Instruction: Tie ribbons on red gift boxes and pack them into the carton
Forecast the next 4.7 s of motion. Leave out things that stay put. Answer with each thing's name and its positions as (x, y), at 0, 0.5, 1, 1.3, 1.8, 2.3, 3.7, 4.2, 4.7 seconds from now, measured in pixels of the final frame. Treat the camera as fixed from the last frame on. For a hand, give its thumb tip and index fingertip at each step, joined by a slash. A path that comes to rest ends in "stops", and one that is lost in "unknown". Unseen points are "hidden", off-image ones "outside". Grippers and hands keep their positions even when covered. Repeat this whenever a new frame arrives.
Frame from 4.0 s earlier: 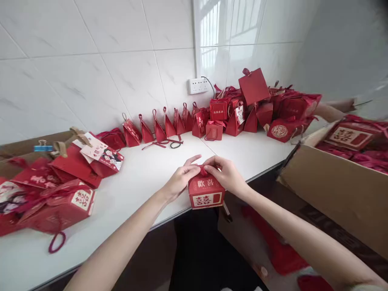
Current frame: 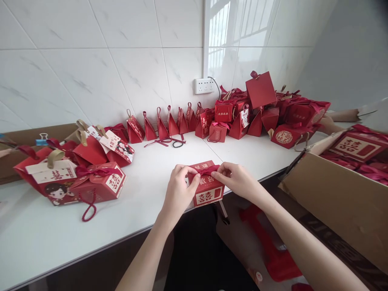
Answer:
left hand: (197, 175)/(197, 176) (194, 171)/(195, 173) (191, 176)/(191, 179) (192, 174)/(192, 178) (192, 172)/(190, 181) (195, 175)/(190, 186) (193, 178)/(188, 183) (207, 176)/(211, 176) (206, 178)/(214, 173)
right hand: (212, 172)/(220, 180) (212, 170)/(217, 176) (214, 169)/(218, 176) (216, 168)/(218, 176) (215, 165)/(217, 177) (214, 172)/(221, 178) (222, 169)/(227, 180) (211, 153)/(217, 161) (215, 157)/(221, 168)

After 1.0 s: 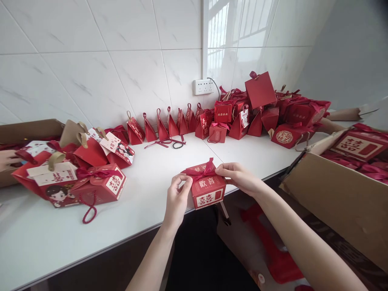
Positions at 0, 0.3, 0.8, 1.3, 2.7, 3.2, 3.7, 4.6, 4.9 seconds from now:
left hand: (191, 177)/(191, 180) (192, 175)/(192, 179) (192, 173)/(190, 182) (195, 177)/(190, 187) (192, 180)/(187, 184) (207, 177)/(211, 177) (206, 179)/(214, 174) (192, 165)/(194, 164) (194, 167)/(193, 165)
right hand: (213, 170)/(217, 177) (216, 169)/(218, 177) (215, 166)/(217, 178) (214, 173)/(221, 179) (222, 170)/(227, 181) (211, 154)/(216, 162) (215, 158)/(221, 169) (216, 169)/(226, 182) (214, 171)/(222, 183)

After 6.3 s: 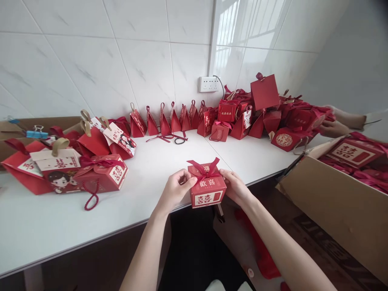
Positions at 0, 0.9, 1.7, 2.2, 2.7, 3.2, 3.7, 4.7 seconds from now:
red double-happiness gift box with ribbon bow: (207, 185) (192, 177) (196, 178) (208, 193) (210, 197) (213, 195) (218, 201) (220, 202)
left hand: (196, 178)/(187, 184) (175, 172)/(168, 165) (202, 205)/(201, 216) (177, 188)/(180, 181) (191, 189)/(190, 186) (195, 190)/(193, 190) (202, 193)/(201, 195) (192, 193)/(193, 207)
right hand: (220, 170)/(226, 181) (217, 176)/(216, 161) (202, 198)/(213, 159) (215, 217)/(229, 172) (216, 222)/(226, 174) (221, 220)/(232, 173) (224, 228)/(235, 177) (228, 230)/(245, 178)

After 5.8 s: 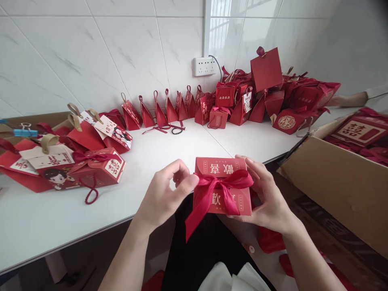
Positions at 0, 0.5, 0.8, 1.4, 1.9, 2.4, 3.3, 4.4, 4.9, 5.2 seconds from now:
red double-happiness gift box with ribbon bow: (222, 186) (223, 187) (229, 183) (270, 183) (294, 184) (338, 192) outside hidden outside hidden
left hand: (194, 172)/(185, 185) (196, 174)/(189, 191) (186, 165)/(194, 176) (265, 213)/(275, 221) (303, 213)/(318, 225) (283, 152)/(271, 158) (375, 175)/outside (387, 189)/outside unknown
right hand: (230, 214)/(247, 161) (232, 215)/(248, 162) (236, 209)/(255, 159) (261, 210)/(341, 180) (283, 213)/(374, 179) (341, 226)/outside outside unknown

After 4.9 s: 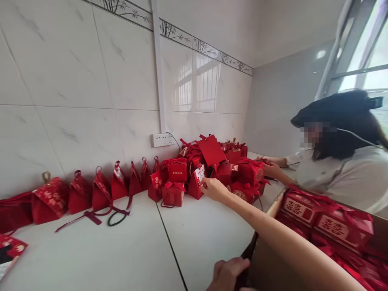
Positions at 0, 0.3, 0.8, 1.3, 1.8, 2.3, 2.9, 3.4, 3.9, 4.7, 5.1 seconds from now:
small red gift box with bow and cord handle: (177, 170) (177, 170) (180, 172) (82, 243) (88, 240) (67, 280) (71, 270) (76, 268) (75, 263) (66, 270) (66, 272)
right hand: (201, 187)/(200, 188) (172, 170)/(179, 160) (173, 171)/(186, 160) (96, 255)/(90, 217) (104, 251)/(103, 223) (94, 265)/(72, 252) (92, 252)/(94, 251) (84, 263)/(101, 252) (87, 258)/(103, 251) (82, 280)/(93, 278) (83, 262)/(99, 253)

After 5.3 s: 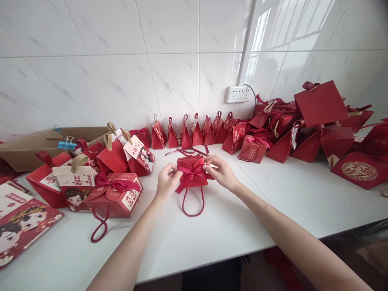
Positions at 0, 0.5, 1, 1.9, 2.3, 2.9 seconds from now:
left hand: (182, 172)/(176, 175) (184, 166)/(176, 175) (176, 166)/(174, 174) (195, 179)/(191, 182) (200, 184)/(199, 186) (176, 165)/(181, 158)
right hand: (204, 166)/(207, 168) (203, 164)/(209, 170) (203, 167)/(209, 173) (199, 185)/(199, 153) (197, 187)/(200, 153) (199, 190)/(199, 155)

